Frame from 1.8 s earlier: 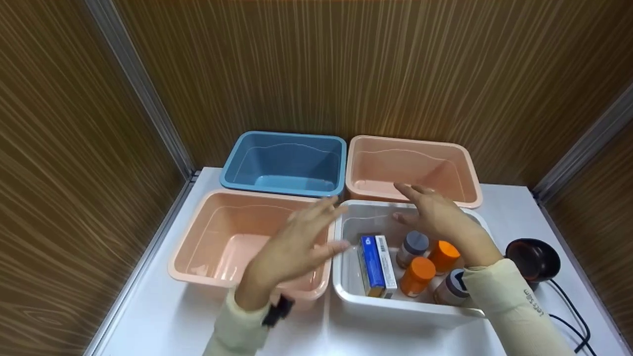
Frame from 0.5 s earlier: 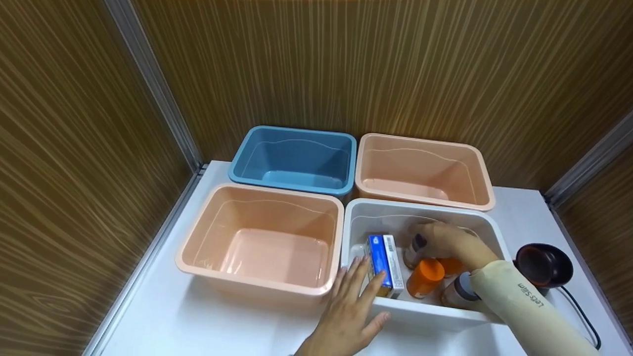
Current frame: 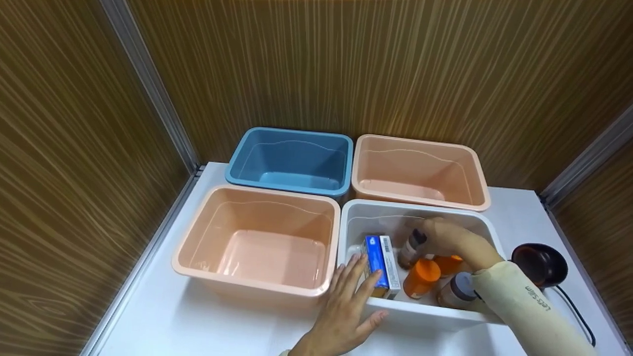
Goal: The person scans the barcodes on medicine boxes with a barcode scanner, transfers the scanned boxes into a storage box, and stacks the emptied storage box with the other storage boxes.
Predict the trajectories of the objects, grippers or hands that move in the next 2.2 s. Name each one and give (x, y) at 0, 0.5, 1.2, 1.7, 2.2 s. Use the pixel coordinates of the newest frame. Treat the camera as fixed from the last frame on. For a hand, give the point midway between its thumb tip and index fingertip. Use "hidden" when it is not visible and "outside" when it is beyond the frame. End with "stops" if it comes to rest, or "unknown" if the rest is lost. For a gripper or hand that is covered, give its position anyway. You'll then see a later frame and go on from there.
clear pill bottle with gray cap: (411, 248) (422, 229) (442, 196) (446, 191) (444, 190)
left hand: (389, 288) (386, 283) (388, 278) (382, 257) (384, 257)
right hand: (409, 246) (424, 214) (444, 177) (446, 172) (443, 172)

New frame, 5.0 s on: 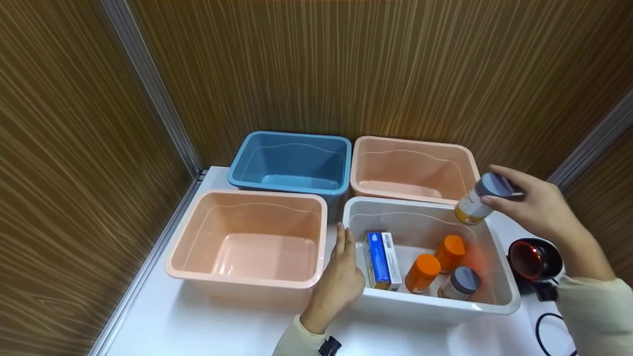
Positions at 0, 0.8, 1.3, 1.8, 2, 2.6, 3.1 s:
clear pill bottle with gray cap: (482, 199) (526, 223) (520, 238) (515, 244) (515, 245) (519, 234) (523, 207)
right hand: (490, 181) (535, 206) (524, 222) (512, 234) (508, 237) (521, 220) (533, 190)

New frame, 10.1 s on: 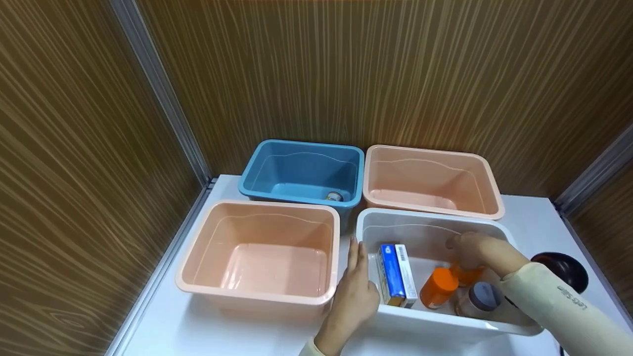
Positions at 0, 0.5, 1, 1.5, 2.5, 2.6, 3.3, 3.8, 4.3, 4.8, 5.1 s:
orange pill bottle: hidden hidden (440, 253) (436, 215) (436, 197) (437, 195) (458, 197) (529, 215) (559, 249) (545, 266) (542, 269)

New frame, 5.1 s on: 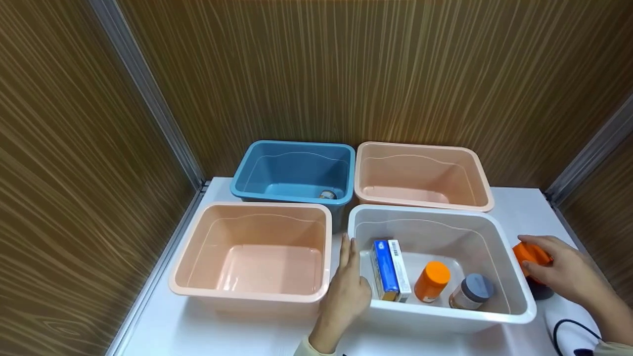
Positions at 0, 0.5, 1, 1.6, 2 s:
orange pill bottle: (531, 258) (533, 258) (537, 257) (533, 225) (481, 201)
right hand: (523, 248) (526, 247) (534, 245) (534, 210) (492, 185)

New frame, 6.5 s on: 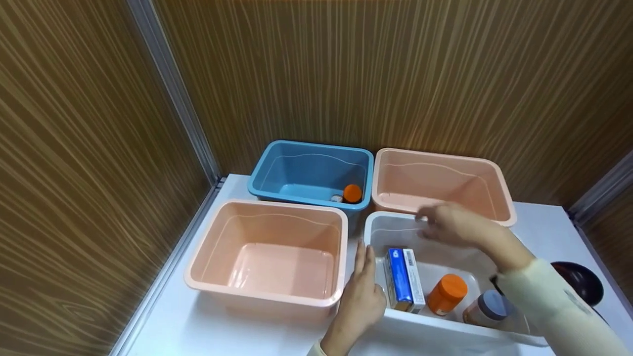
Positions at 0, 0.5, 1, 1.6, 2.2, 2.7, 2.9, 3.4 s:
orange pill bottle: (446, 295) (446, 295) (447, 300) (443, 294) (440, 257) (451, 218) (453, 211) (451, 205)
right hand: (421, 225) (432, 268) (429, 284) (441, 279) (437, 239) (453, 195) (454, 188) (452, 187)

